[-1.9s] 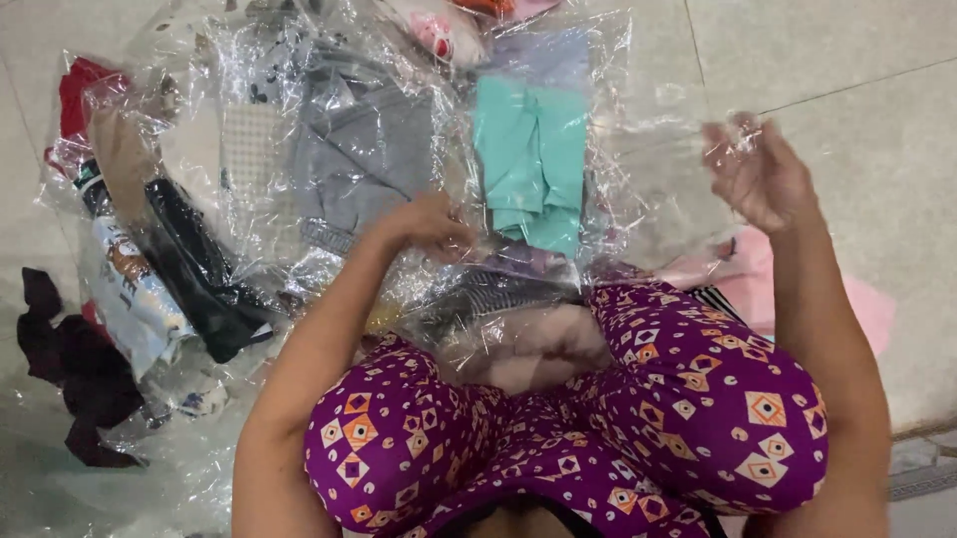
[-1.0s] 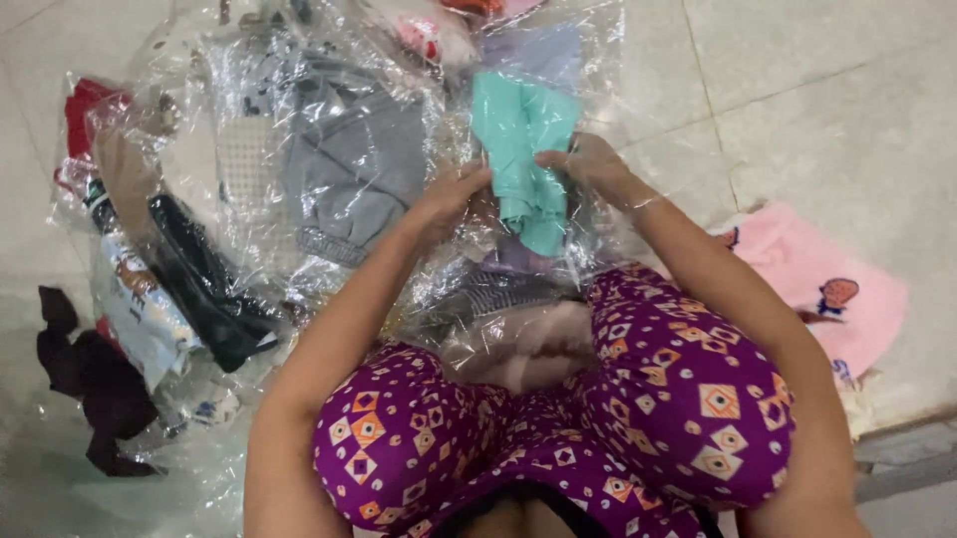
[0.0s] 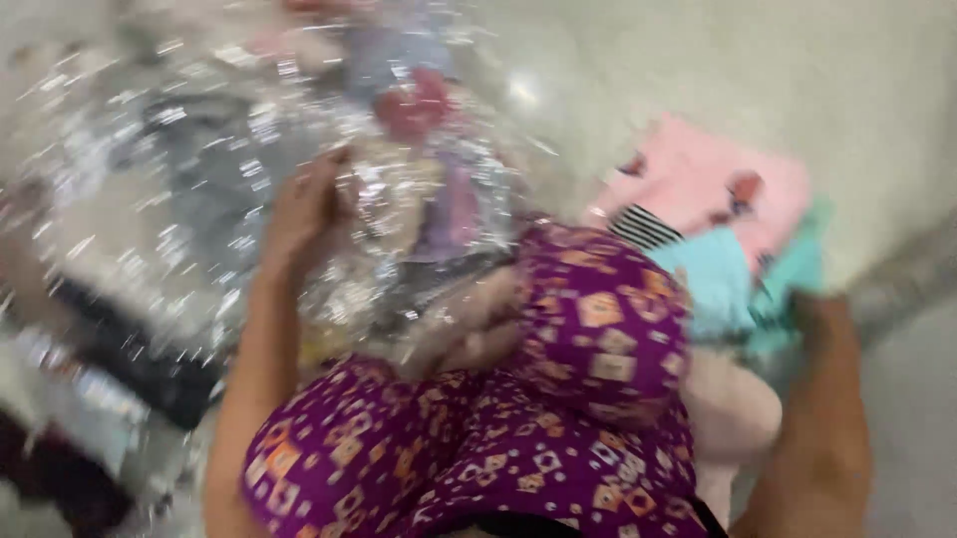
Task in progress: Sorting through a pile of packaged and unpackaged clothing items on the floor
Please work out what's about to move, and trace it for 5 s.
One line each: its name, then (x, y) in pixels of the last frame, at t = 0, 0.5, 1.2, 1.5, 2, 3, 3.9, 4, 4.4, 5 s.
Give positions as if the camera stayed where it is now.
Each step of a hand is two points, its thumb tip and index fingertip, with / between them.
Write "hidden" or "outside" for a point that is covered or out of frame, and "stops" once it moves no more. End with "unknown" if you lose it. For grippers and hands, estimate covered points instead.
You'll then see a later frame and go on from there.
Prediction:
clear plastic bag: (344, 142) (18, 368) outside (269, 469) outside stops
grey folded garment: (209, 172) (209, 172) (209, 172) (209, 172) (209, 172) (240, 175) (193, 242) (188, 245) (151, 258) (101, 355)
clear plastic bag: (209, 164) (209, 164) (209, 164) (209, 164) (209, 164) (238, 166) (218, 227) (213, 230) (176, 245) (127, 329)
left hand: (324, 168)/(344, 156) (135, 387)/(133, 349) (300, 434)/(241, 430) (363, 409)/(324, 410) (234, 414)/(239, 414) (222, 200)/(227, 212) (161, 337)/(143, 345) (147, 319)/(106, 329) (146, 301)/(135, 310) (148, 350)/(122, 342)
right hand: (799, 289)/(827, 271) (361, 277)/(377, 257) (277, 417)/(279, 410) (288, 399)/(284, 387) (282, 172)/(273, 158) (311, 211)/(326, 172) (302, 168)/(325, 146) (310, 191)/(342, 180) (191, 191)/(230, 180) (194, 371)/(213, 364)

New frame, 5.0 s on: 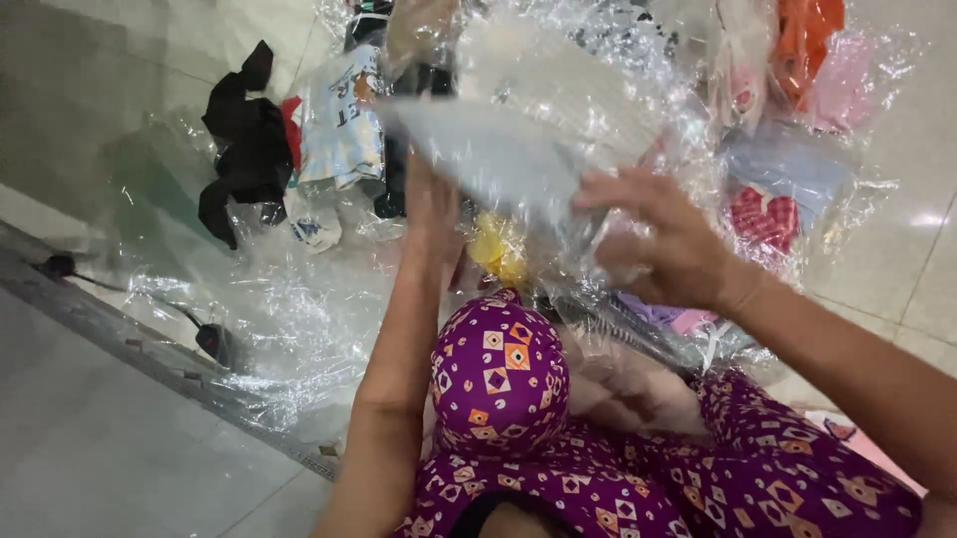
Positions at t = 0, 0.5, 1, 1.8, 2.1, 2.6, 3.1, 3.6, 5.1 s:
grey folded garment: (493, 161) (514, 220) (531, 180) (518, 141) (520, 152) (526, 162) (564, 163) (761, 243) hidden
clear plastic bag: (523, 164) (536, 202) (579, 163) (589, 141) (599, 154) (605, 173) (626, 183) (805, 259) (333, 263)
left hand: (442, 168)/(425, 142) (432, 244)/(475, 225) (477, 188)/(477, 188) (478, 196)/(458, 171) (477, 203)/(468, 176) (471, 175)/(463, 164) (489, 192)/(487, 165) (668, 186)/(652, 173) (428, 267)/(452, 262)
right hand: (594, 253)/(607, 262) (619, 205)/(609, 162) (674, 138)/(703, 98) (706, 145)/(710, 155) (768, 123)/(731, 132) (642, 173)/(626, 153) (596, 177)/(598, 160) (797, 283)/(777, 256) (467, 238)/(479, 234)

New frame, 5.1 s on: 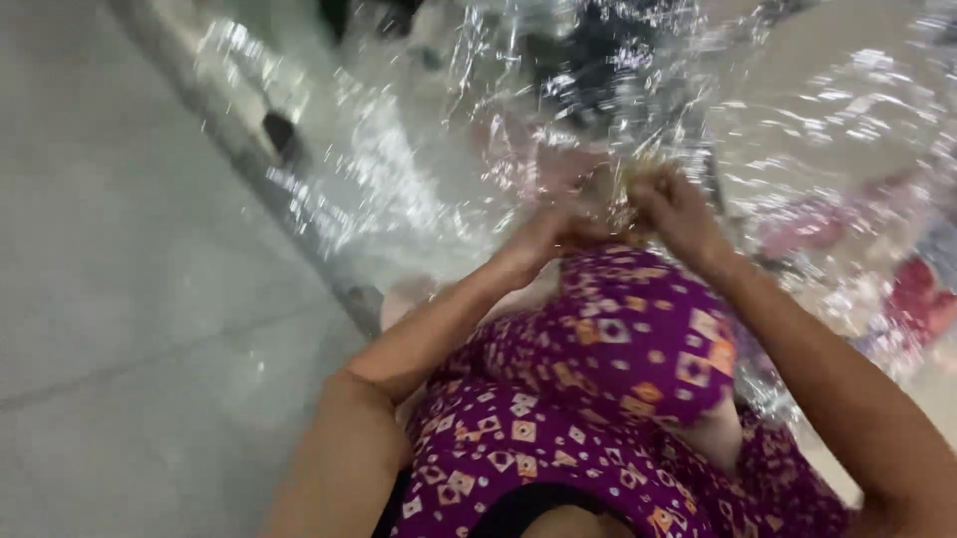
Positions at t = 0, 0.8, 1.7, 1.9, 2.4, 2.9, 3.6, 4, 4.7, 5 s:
clear plastic bag: (531, 157) (409, 208) (429, 197) stops
black and white striped garment: (717, 338) (717, 338) (717, 338) (717, 338) (710, 294) (766, 333) (917, 104) (739, 68) (693, 105) (689, 107)
clear plastic bag: (702, 355) (702, 355) (702, 355) (702, 355) (700, 322) (792, 291) outside (823, 84) (784, 106) (780, 108)
left hand: (586, 202)/(604, 207) (486, 253)/(453, 226) (724, 143)/(724, 26) (730, 133)/(721, 34) (746, 314)/(749, 273) (757, 263)/(790, 199) (920, 39)/outside (795, 213)/(850, 171) (658, 136)/(631, 126) (675, 136)/(627, 117)
right hand: (633, 188)/(635, 188) (537, 220)/(536, 199) (829, 208)/(858, 205) (826, 220)/(822, 228) (727, 336)/(712, 316) (913, 284)/(870, 286) outside (932, 174)/(881, 166) outside (927, 154)/outside

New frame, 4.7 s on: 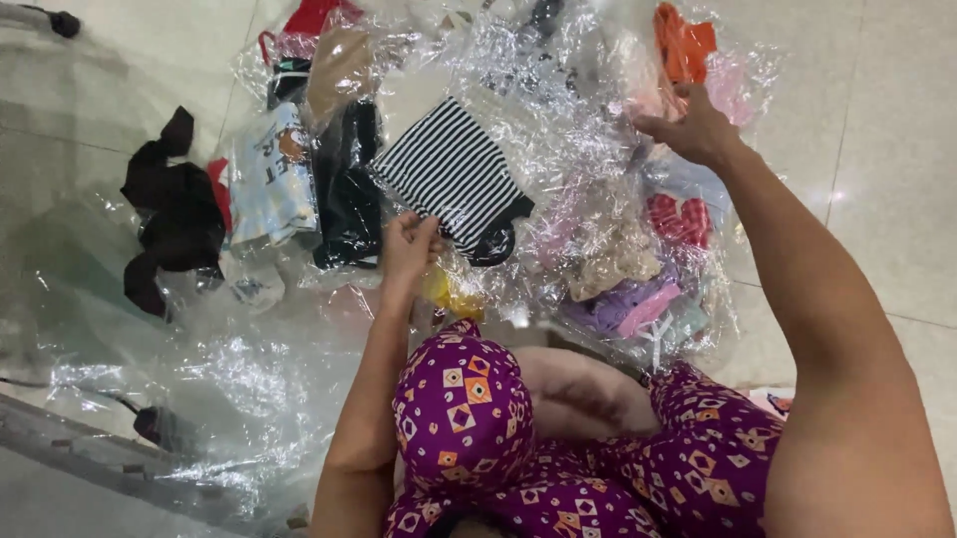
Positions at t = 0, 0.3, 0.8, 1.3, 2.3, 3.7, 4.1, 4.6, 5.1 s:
black and white striped garment: (453, 179) (454, 180) (446, 164) (478, 164) (507, 166) (576, 193) (657, 206) (745, 384) (762, 374)
clear plastic bag: (508, 149) (509, 150) (501, 170) (540, 177) (584, 191) (630, 239) (652, 242) (597, 212) (499, 182)
left hand: (431, 220)/(417, 219) (445, 212)/(415, 211) (440, 166)/(424, 160) (466, 147)/(445, 139) (475, 151)/(466, 135) (515, 140)/(508, 142) (590, 159)/(590, 164) (553, 145)/(549, 145) (416, 202)/(416, 190)
right hand: (640, 123)/(681, 92) (623, 128)/(667, 84) (631, 183)/(633, 175) (649, 203)/(653, 213) (691, 219)/(657, 180) (604, 214)/(586, 186) (650, 226)/(658, 182) (748, 407)/(766, 383) (702, 331)/(693, 316)

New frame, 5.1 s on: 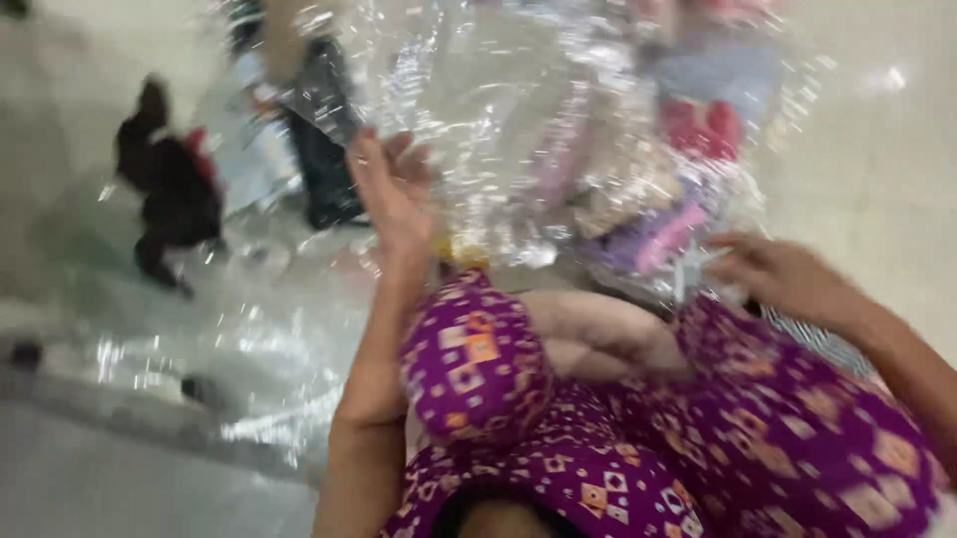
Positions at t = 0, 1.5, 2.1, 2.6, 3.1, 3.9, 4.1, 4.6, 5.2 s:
clear plastic bag: (464, 112) (314, 293) (249, 343) (249, 343) (249, 343) (249, 343) (249, 343) (249, 343) hidden
beige checked shorts: (501, 120) (501, 120) (458, 80) (319, 132) (427, 121) (420, 126) (434, 123) (440, 132) (563, 114)
clear plastic bag: (475, 66) (475, 66) (462, 60) (310, 93) (441, 62) (460, 109) (457, 112) (465, 124) (616, 141)
left hand: (366, 147)/(370, 133) (378, 302)/(355, 294) (426, 151)/(399, 148) (375, 140)/(315, 72) (362, 125)/(380, 115) (355, 138)/(374, 130) (360, 132)/(378, 125) (386, 134)/(394, 128) (420, 89)/(447, 75)
right hand: (719, 268)/(712, 249) (367, 244)/(354, 243) (563, 56)/(604, 31) (350, 126)/(345, 63) (532, 28)/outside (602, 8)/(624, 3) outside (512, 118)/(513, 69) (659, 129)/(637, 108)

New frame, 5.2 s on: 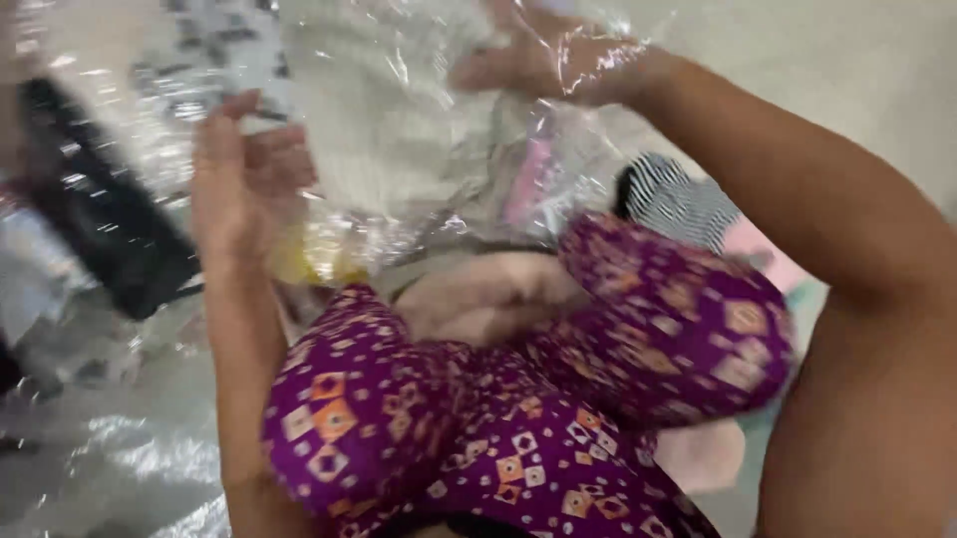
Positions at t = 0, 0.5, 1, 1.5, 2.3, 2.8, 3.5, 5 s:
beige checked shorts: (392, 105) (698, 211) hidden hidden hidden hidden hidden hidden
clear plastic bag: (441, 120) (419, 140) (229, 255) (88, 526) outside stops
black garment in plastic bag: (102, 202) (102, 202) (102, 202) (102, 202) (102, 202) (114, 227) (265, 148) (226, 219)
left hand: (218, 125)/(253, 99) (253, 166)/(256, 142) (255, 292)/(258, 268) (292, 375)/(294, 353) (247, 234)/(159, 257) (193, 260)/(183, 256) (189, 244)/(232, 211) (186, 269)/(212, 248)
right hand: (493, 91)/(468, 76) (722, 251)/(722, 264) (418, 236)/(452, 217) (278, 317)/(287, 290) (270, 252)/(264, 247) (258, 250)/(250, 230) (317, 139)/(329, 106) (352, 31)/(358, 11)

